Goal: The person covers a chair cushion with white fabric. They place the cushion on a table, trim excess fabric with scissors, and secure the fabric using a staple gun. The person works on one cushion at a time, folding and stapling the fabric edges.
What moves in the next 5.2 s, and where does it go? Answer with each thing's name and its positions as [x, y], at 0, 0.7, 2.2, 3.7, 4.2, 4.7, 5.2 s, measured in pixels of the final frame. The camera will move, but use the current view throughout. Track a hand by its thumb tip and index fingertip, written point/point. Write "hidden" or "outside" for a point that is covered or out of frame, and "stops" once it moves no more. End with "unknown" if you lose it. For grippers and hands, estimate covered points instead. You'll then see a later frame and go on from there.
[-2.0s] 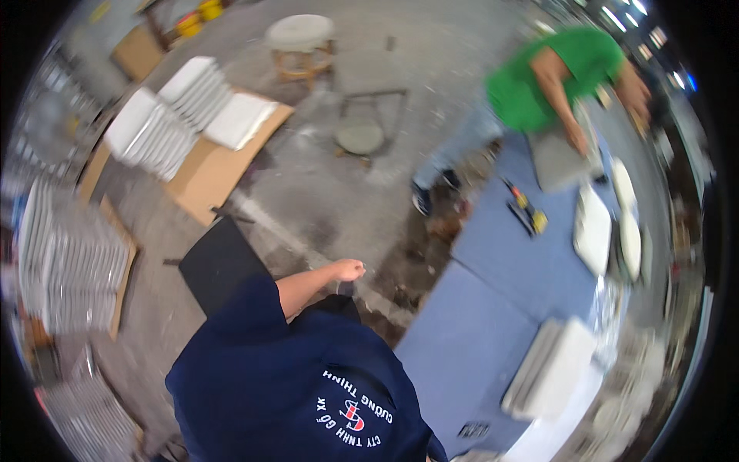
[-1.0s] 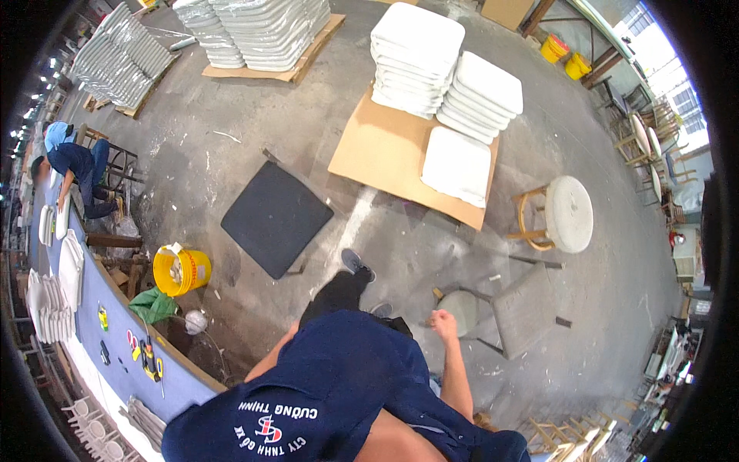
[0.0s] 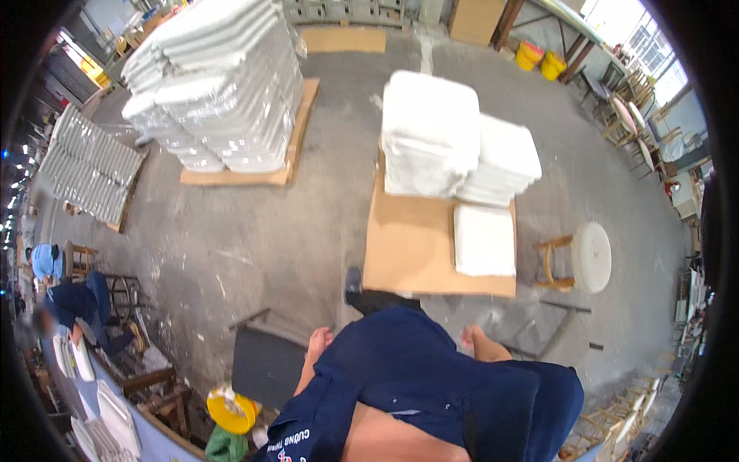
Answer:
white fabric-covered seat cushion: [431, 110] [431, 110] [413, 118] [302, 308] [324, 451] outside outside
stack of white cushions: [427, 148] [427, 148] [390, 138] [295, 280] [314, 391] outside outside
left hand: [325, 324]/[329, 324] [270, 127]/[274, 133] [398, 112]/[395, 124] [406, 256]/[392, 274] [413, 437]/[396, 437] outside outside
right hand: [460, 328]/[458, 334] [354, 195]/[353, 202] unknown

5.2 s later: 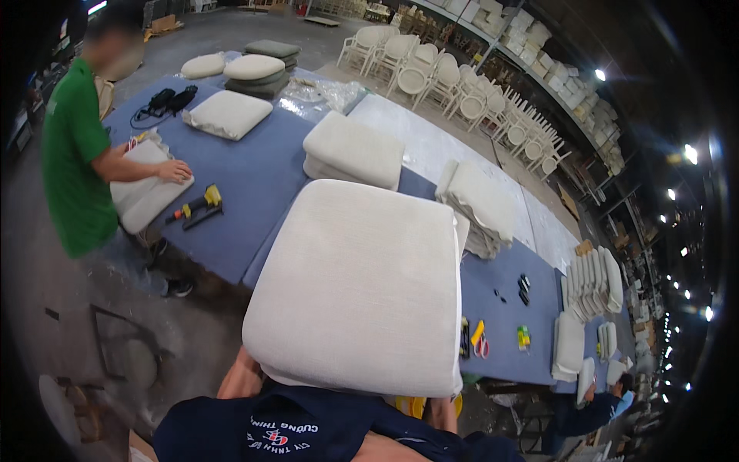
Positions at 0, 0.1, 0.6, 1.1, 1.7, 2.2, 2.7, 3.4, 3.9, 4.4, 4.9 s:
white fabric-covered seat cushion: [356, 283] [360, 251] [366, 121] [380, 111] [390, 150] [409, 226] [402, 318] [382, 318] stops
stack of white cushions: [352, 323] [358, 286] [361, 138] [372, 129] [387, 166] stops
long yellow-handled screwdriver: [442, 327] [442, 327] [442, 327] [442, 327] [442, 327] [442, 327] [442, 327] [435, 356] [378, 365] [386, 360] [374, 368]
left hand: [241, 295]/[255, 292] [253, 274]/[265, 273] [336, 161]/[340, 168] [327, 94]/[319, 83] [303, 145]/[294, 146] [350, 214]/[333, 202] [343, 303]/[337, 286] [334, 323]/[329, 300] [351, 321]/[345, 291] unknown

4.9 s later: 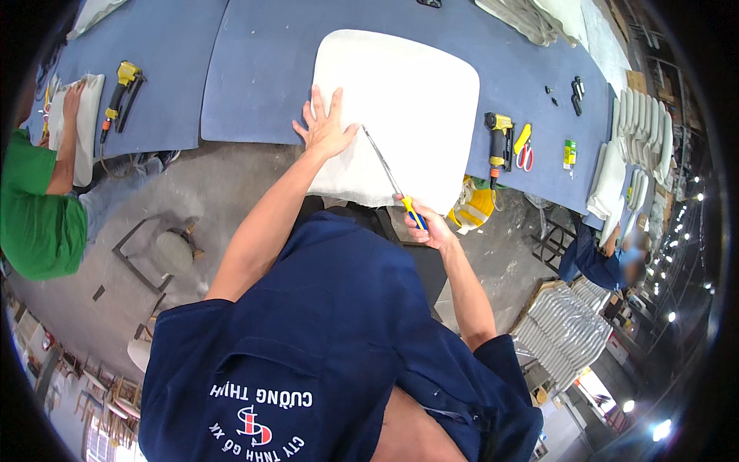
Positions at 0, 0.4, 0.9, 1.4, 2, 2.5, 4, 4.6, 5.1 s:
long yellow-handled screwdriver: [395, 187] [396, 204] [389, 198] [426, 200] [415, 192] [396, 189] [452, 205] [424, 196] [413, 201]
right hand: [412, 204]/[402, 199] [399, 199]/[392, 210] [390, 210]/[384, 215] [420, 217]/[426, 204] [407, 213]/[412, 205] [393, 203]/[389, 213] [444, 228]/[456, 213] [407, 216]/[418, 210] [410, 207]/[390, 211]

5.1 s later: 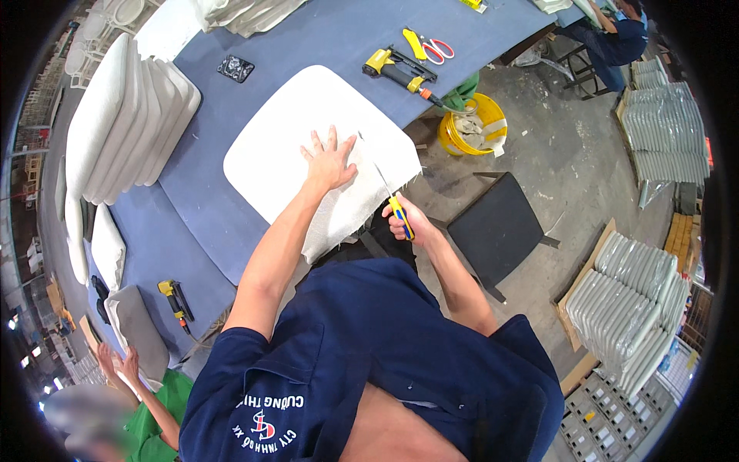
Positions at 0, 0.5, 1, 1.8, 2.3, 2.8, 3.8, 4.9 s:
white fabric-covered seat cushion: [321, 157] [312, 161] [310, 148] [333, 9] [325, 34] [267, 142] [286, 151] [199, 136]
long yellow-handled screwdriver: [388, 191] [395, 180] [469, 103] [410, 36] [393, 39] stops
left hand: [353, 169]/[353, 139] [228, 161]/[216, 168] [218, 171]/[225, 166] [333, 76]/[302, 53] [338, 91]/[302, 76] [270, 191]/[248, 200] [297, 239]/[307, 236] [157, 123]/[177, 128]
right hand: [397, 195]/[387, 213] [411, 178]/[406, 205] [476, 89]/[465, 92] [407, 41]/[416, 34] [349, 27]/[334, 32] [322, 113]/[319, 86] [346, 158]/[345, 169] [167, 125]/[176, 133]

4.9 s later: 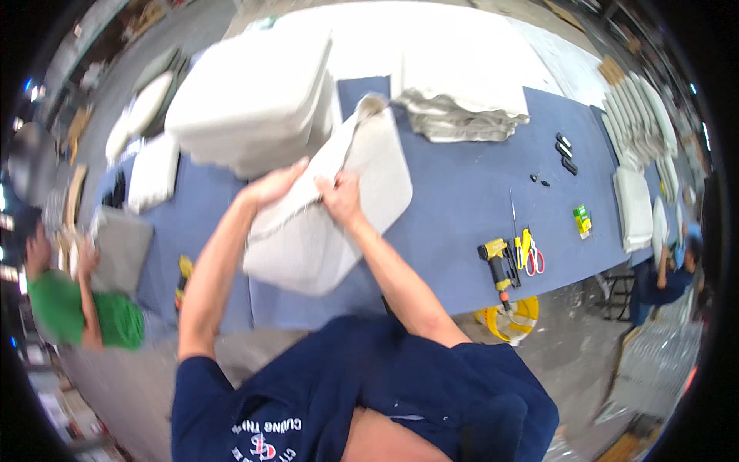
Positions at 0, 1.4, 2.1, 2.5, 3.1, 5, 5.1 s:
white fabric-covered seat cushion: [329, 202] [316, 212] [318, 216] [311, 210] [307, 252] [351, 291] [351, 291]
yellow and black staple gun: [499, 264] [358, 211] [347, 202] [407, 253] [482, 265] [465, 281] [465, 281]
left hand: [307, 161]/[316, 177] [311, 187]/[308, 161] [314, 196]/[316, 164] [283, 211]/[267, 175] [268, 312]/[246, 291] [306, 312]/[306, 311] [306, 311]/[306, 311]
right hand: [317, 177]/[317, 188] [353, 229]/[357, 217] [343, 221]/[348, 209] [394, 258]/[404, 243] [458, 280]/[464, 271] [336, 329]/[361, 318] [337, 328]/[361, 318]

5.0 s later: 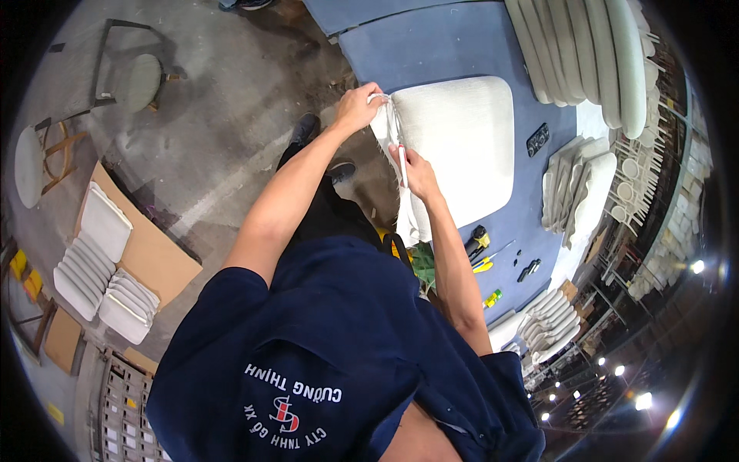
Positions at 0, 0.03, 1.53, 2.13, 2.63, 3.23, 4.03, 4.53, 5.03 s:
white fabric-covered seat cushion: [448, 152] [448, 153] [563, 228] [552, 187] [559, 180] [554, 176] [545, 172] [542, 176] [538, 179]
red and white handled scissors: hidden hidden [576, 301] [627, 248] [597, 211] [594, 208] [558, 217] [555, 219] [545, 224]
left hand: [386, 99]/[379, 96] [385, 99]/[379, 96] [571, 204]/[578, 166] [533, 153]/[544, 121] [523, 148]/[537, 134] [517, 152]/[523, 141] [505, 169]/[503, 157] [503, 179]/[496, 168] [497, 181]/[491, 171]
right hand: [390, 148]/[401, 164] [390, 149]/[401, 165] [534, 294]/[529, 286] [572, 231]/[588, 223] [557, 230]/[570, 215] [574, 226]/[563, 247] [542, 247]/[555, 249] [538, 248]/[553, 258] [523, 253]/[534, 264]

